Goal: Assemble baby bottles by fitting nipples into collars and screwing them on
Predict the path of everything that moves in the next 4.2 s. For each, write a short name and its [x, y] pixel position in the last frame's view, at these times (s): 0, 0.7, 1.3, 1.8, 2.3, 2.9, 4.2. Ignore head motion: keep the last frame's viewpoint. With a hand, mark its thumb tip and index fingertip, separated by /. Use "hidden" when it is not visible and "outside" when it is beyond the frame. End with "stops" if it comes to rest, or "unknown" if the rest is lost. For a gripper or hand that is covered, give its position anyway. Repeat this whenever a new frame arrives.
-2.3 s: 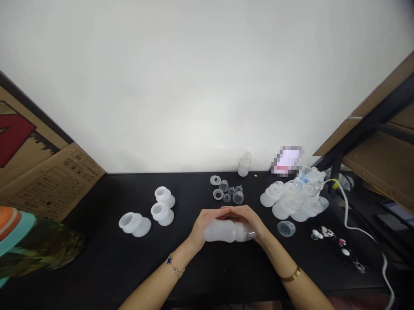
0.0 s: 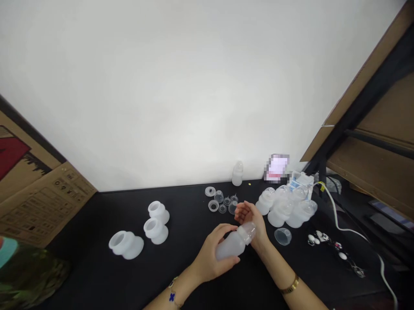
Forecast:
capped translucent baby bottle: [235, 243] [220, 216] stops
left hand: [239, 261]/[239, 231] [217, 221]/[217, 207] [217, 220]/[219, 206] [218, 231]/[219, 206] [219, 230]/[220, 207] [218, 232]/[220, 206] [221, 228]/[217, 204]
right hand: [244, 199]/[238, 207] [212, 237]/[219, 205] [217, 226]/[222, 203] [226, 218]/[223, 202] stops

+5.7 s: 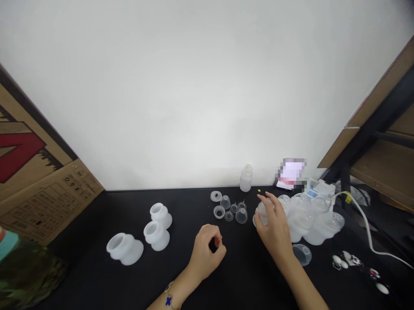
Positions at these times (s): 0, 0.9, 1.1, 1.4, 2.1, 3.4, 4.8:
clear silicone nipple: [229, 216] [229, 216] [229, 216] [229, 216] [229, 216] [227, 219] [224, 228]
left hand: [219, 244]/[217, 248] [222, 236]/[222, 238] [214, 230]/[212, 247] [215, 251]/[216, 256] [212, 243]/[211, 252] [221, 234]/[214, 248] [218, 230]/[224, 224]
right hand: [260, 209]/[258, 195] [250, 218]/[248, 212] [236, 234]/[236, 248] [230, 257]/[226, 262] [234, 221]/[234, 224] [230, 218]/[229, 219] [229, 222]/[223, 210]

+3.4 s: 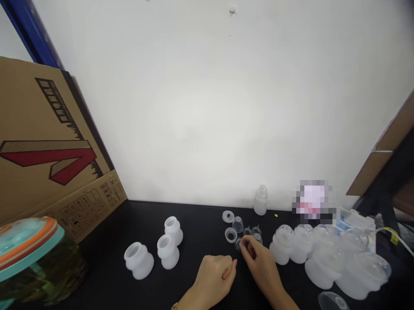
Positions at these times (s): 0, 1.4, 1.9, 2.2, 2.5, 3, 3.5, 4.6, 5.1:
clear silicone nipple: [239, 244] [235, 253] [233, 247] [234, 248] [233, 246] [234, 249] [232, 246] [235, 252] [233, 245]
left hand: [232, 261]/[224, 276] [229, 255]/[235, 248] [228, 251]/[228, 255] [228, 249]/[232, 255] [228, 248]/[231, 252] [229, 251]/[231, 244] [230, 250]/[229, 254] [233, 254]/[236, 249] [229, 250]/[231, 244]
right hand: [242, 243]/[241, 244] [241, 247]/[234, 232] [236, 253]/[235, 256] [238, 253]/[236, 256] [239, 251]/[237, 251] [239, 251]/[238, 251] [237, 250]/[236, 249] [235, 256]/[227, 257] [237, 251]/[235, 252]

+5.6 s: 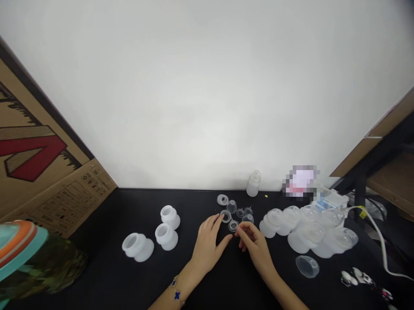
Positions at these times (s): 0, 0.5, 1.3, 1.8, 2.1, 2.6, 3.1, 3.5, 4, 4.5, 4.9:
clear silicone nipple: [233, 226] [232, 227] [231, 224] [231, 218] [231, 217] [230, 218] [226, 229] [224, 228] [225, 229] stops
translucent screw collar ring: [225, 216] [224, 228] [220, 226] [216, 220] [216, 221] [216, 220] [215, 221] [221, 225] [224, 229] [229, 234] [227, 232]
left hand: [228, 236]/[225, 216] [221, 235]/[225, 233] [222, 232]/[217, 227] [219, 224]/[216, 212] [220, 225]/[215, 211] [219, 224]/[215, 212] [218, 227]/[215, 213] [225, 231]/[222, 217] [228, 236]/[225, 220] [231, 244]/[230, 225] [230, 240]/[229, 223]
right hand: [238, 228]/[237, 230] [237, 228]/[236, 230] [240, 228]/[235, 225] [244, 228]/[236, 218] [244, 227]/[236, 217] [244, 228]/[235, 219] [239, 231]/[231, 228] [238, 231]/[231, 229] [239, 231]/[235, 230] [241, 231]/[233, 226] [241, 230]/[232, 226]

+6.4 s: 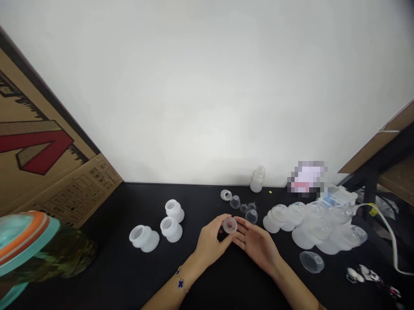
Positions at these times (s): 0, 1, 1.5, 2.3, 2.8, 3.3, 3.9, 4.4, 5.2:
left hand: [231, 233]/[232, 218] [232, 232]/[231, 217] [232, 234]/[232, 218] [235, 237]/[236, 220] [236, 238]/[237, 220] [235, 238]/[237, 219] [234, 234]/[233, 226] stops
right hand: [245, 224]/[236, 218] [246, 223]/[234, 216] [247, 223]/[235, 217] [238, 232]/[234, 219] [238, 231]/[234, 220] [237, 233]/[232, 217] [241, 227]/[231, 218] stops

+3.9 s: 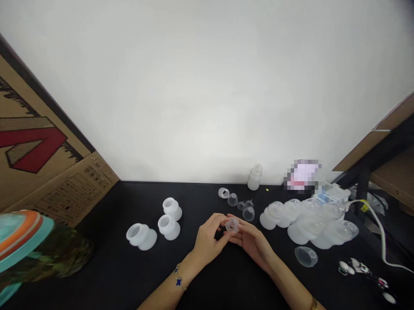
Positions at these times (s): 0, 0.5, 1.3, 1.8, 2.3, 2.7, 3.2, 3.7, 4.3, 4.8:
left hand: [232, 231]/[231, 223] [228, 228]/[233, 226] [228, 227]/[231, 225] [226, 220]/[227, 224] [227, 218]/[229, 222] [230, 223]/[231, 218] [231, 224]/[231, 219] [230, 228]/[232, 220] [228, 230]/[232, 229] [227, 233]/[231, 230]
right hand: [238, 224]/[229, 215] [238, 225]/[229, 215] [239, 223]/[230, 214] [238, 223]/[233, 227] [237, 220]/[235, 228] [234, 222]/[231, 228] [234, 224]/[230, 224] [233, 226]/[228, 221] [232, 228]/[230, 226] [232, 231]/[230, 228]

